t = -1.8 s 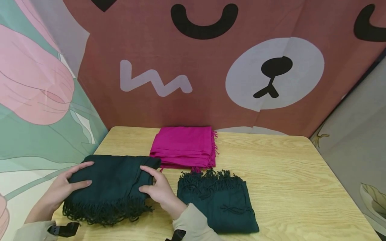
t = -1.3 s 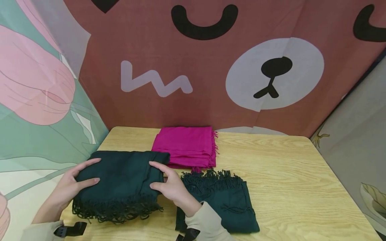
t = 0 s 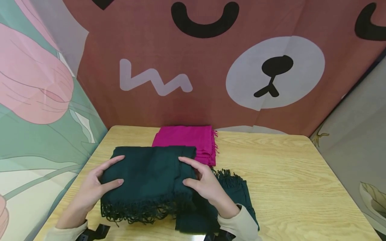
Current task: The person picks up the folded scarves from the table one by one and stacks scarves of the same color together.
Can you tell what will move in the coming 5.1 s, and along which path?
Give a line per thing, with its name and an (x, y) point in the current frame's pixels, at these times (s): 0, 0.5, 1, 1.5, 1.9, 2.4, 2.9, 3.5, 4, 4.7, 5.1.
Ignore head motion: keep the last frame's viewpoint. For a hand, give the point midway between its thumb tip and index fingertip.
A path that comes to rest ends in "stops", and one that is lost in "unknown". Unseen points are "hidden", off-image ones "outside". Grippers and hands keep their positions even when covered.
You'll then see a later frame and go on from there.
dark green fringed scarf: (149, 181) (163, 181) (176, 183) (185, 186) (193, 187) (202, 188) (210, 192) (211, 196) stops
left hand: (126, 167) (138, 169) (149, 172) (157, 176) (165, 178) (175, 178) (183, 182) (186, 185) (184, 189) (181, 185) (183, 185)
right hand: (182, 169) (197, 170) (209, 172) (218, 175) (225, 177) (234, 178) (242, 182) (243, 187) (244, 191) (251, 188) (249, 186)

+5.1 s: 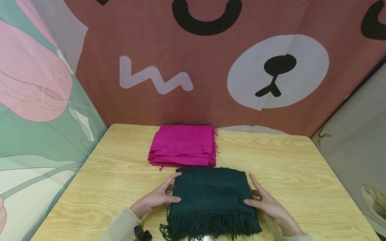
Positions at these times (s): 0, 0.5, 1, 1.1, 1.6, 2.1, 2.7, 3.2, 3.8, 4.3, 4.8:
dark green fringed scarf: (212, 199) (212, 200) (213, 199) (213, 199) (215, 199) (221, 197) (229, 191) (235, 184) (243, 172) (247, 162) (252, 156)
left hand: (183, 185) (188, 185) (192, 187) (192, 187) (194, 187) (200, 186) (208, 180) (214, 171) (219, 159) (223, 151) (228, 145)
right hand: (249, 187) (242, 190) (240, 191) (240, 192) (243, 192) (250, 189) (259, 183) (267, 174) (274, 163) (278, 153) (282, 148)

